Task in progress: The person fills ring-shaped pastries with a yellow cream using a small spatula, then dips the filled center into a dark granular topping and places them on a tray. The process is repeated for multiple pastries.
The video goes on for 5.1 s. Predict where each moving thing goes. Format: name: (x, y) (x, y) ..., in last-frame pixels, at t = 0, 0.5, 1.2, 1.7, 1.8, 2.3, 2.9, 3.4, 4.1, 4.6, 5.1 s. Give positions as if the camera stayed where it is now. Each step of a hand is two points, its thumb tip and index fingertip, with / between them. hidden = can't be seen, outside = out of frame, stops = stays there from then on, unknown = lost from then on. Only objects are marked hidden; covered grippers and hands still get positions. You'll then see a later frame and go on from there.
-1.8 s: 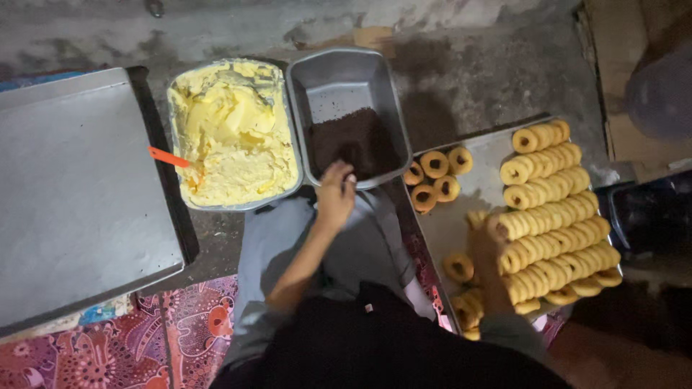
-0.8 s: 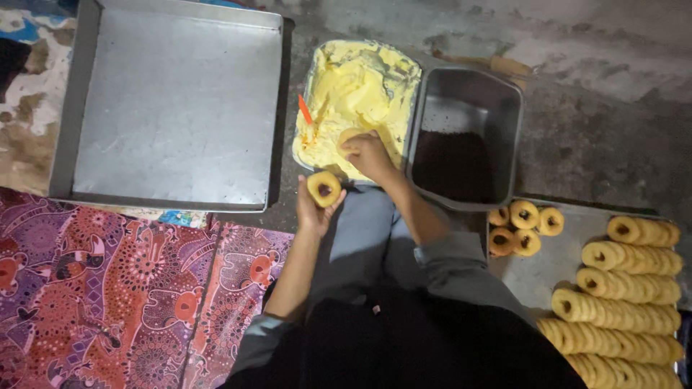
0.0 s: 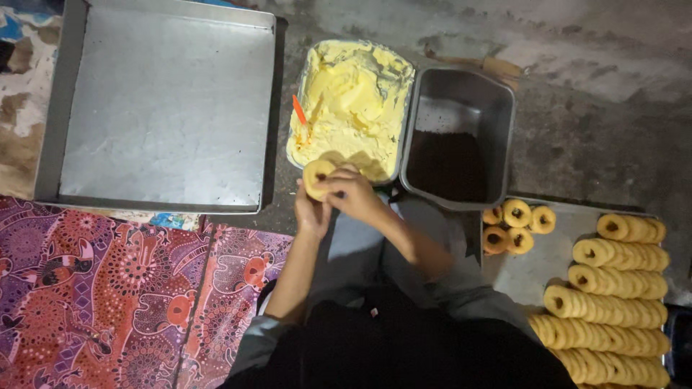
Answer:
ring-shaped pastry half: (320, 176) (361, 168) (467, 178) (464, 165) (478, 168) (560, 257) (545, 248) stops
ring-shaped pastry half: (315, 186) (334, 182) (433, 181) (456, 170) (469, 172) (559, 260) (544, 250) stops
ring-shaped pastry half: hidden hidden hidden hidden hidden hidden (603, 252) (448, 211) (320, 202) (351, 146) (332, 162)
ring-shaped pastry half: hidden hidden hidden hidden hidden hidden hidden (433, 209) (313, 205) (315, 191) (317, 190)
left hand: (299, 181)/(319, 171) (316, 179)/(334, 171) (436, 165)/(432, 164) (440, 165)/(451, 166) (451, 167)/(459, 170) (462, 188)/(463, 175) (448, 183)/(448, 170) (428, 185)/(443, 187) (298, 196)/(317, 189) (291, 189)/(308, 181) (297, 191)/(312, 180)
right hand: (339, 181)/(333, 168) (358, 193)/(355, 179) (480, 181)/(485, 173) (474, 167)/(495, 154) (488, 170)/(495, 163) (568, 250)/(573, 256) (590, 253)/(635, 252) (460, 213)/(472, 197) (329, 223)/(323, 204) (348, 163)/(342, 150) (334, 177)/(329, 166)

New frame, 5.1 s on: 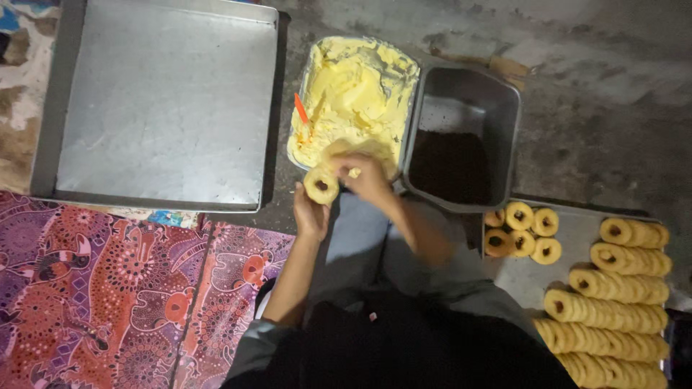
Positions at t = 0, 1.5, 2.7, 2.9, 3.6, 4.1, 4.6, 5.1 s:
ring-shaped pastry half: (337, 157) (477, 168) (492, 265) stops
ring-shaped pastry half: (321, 185) (448, 167) (491, 267) stops
ring-shaped pastry half: (557, 304) (557, 304) (557, 304) (575, 301) (414, 216) (348, 143) (348, 148) (324, 177)
ring-shaped pastry half: hidden hidden hidden (583, 303) (390, 222) (310, 194) (315, 183) (315, 184)
left hand: (301, 185)/(316, 174) (439, 162)/(446, 162) (456, 182)/(460, 169) (456, 179)/(460, 165) (380, 198)/(403, 199) (281, 183)/(308, 179) (287, 177)/(310, 169) (296, 175)/(316, 167)
right hand: (340, 172)/(335, 160) (483, 177)/(487, 170) (515, 269)/(527, 274) (561, 295)/(578, 303) (418, 213)/(421, 200) (347, 165)/(340, 153) (336, 168)/(332, 154) (343, 186)/(338, 176)

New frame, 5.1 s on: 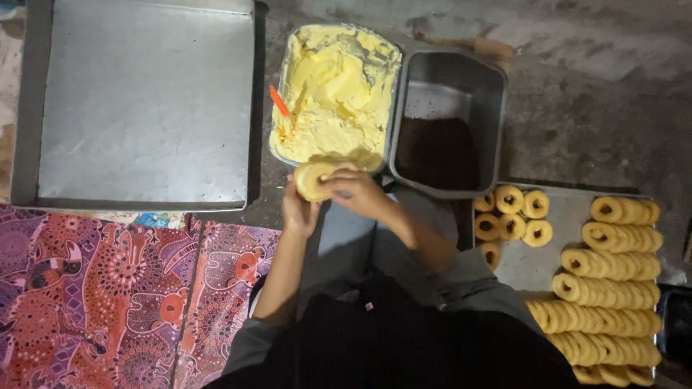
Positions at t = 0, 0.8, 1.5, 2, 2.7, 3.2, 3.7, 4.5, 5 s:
ring-shaped pastry half: (317, 178) (476, 151) (464, 149) (532, 260) (512, 257) stops
ring-shaped pastry half: (308, 185) (439, 160) (455, 157) (530, 262) (511, 259) stops
ring-shaped pastry half: hidden hidden hidden hidden hidden (410, 191) (338, 135) (339, 136) (315, 170)
ring-shaped pastry half: hidden hidden hidden hidden hidden (394, 189) (305, 182) (313, 179) (310, 184)
left hand: (288, 177)/(308, 167) (432, 159)/(430, 153) (436, 153)/(446, 153) (451, 171)/(450, 150) (463, 177)/(467, 159) (385, 171)/(406, 167) (283, 175)/(303, 168) (295, 179)/(309, 170) (290, 179)/(306, 170)
right hand: (337, 186)/(331, 176) (473, 157)/(474, 153) (474, 160)/(485, 148) (527, 262)/(532, 261) (586, 251)/(598, 251) (418, 188)/(425, 177) (335, 155)/(333, 140) (333, 156)/(325, 146) (328, 184)/(318, 177)

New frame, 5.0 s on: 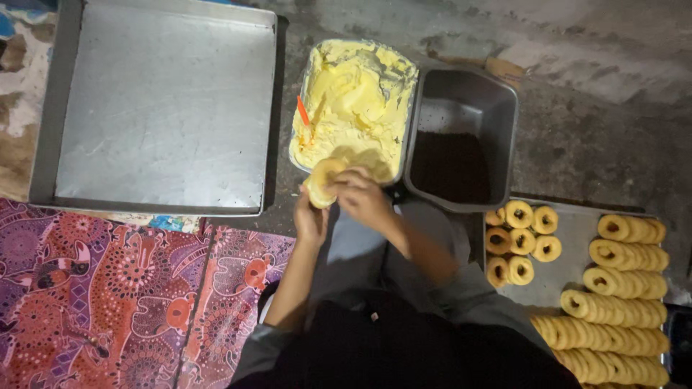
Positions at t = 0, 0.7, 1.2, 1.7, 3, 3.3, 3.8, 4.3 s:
ring-shaped pastry half: (328, 177) (458, 183) (493, 164) (491, 162) (572, 247) (561, 278) (575, 268) (575, 268)
ring-shaped pastry half: (319, 191) (408, 168) (451, 166) (483, 161) (567, 248) (558, 279) (574, 270) (574, 270)
pair of ring-shaped pastry halves: hidden hidden (620, 254) (620, 254) (620, 254) (620, 254) (645, 243) (590, 188)
left hand: (300, 186)/(316, 177) (391, 171)/(397, 164) (432, 165)/(437, 165) (449, 162)/(457, 164) (452, 169)/(454, 146) (459, 175)/(463, 153) (460, 160)/(459, 140) (484, 170)/(480, 162)
right hand: (341, 192)/(331, 184) (446, 176)/(451, 175) (482, 180)/(487, 168) (475, 170)/(487, 165) (555, 253)/(554, 246) (553, 276)/(550, 277) (610, 223)/(649, 232) (553, 198)/(575, 191)

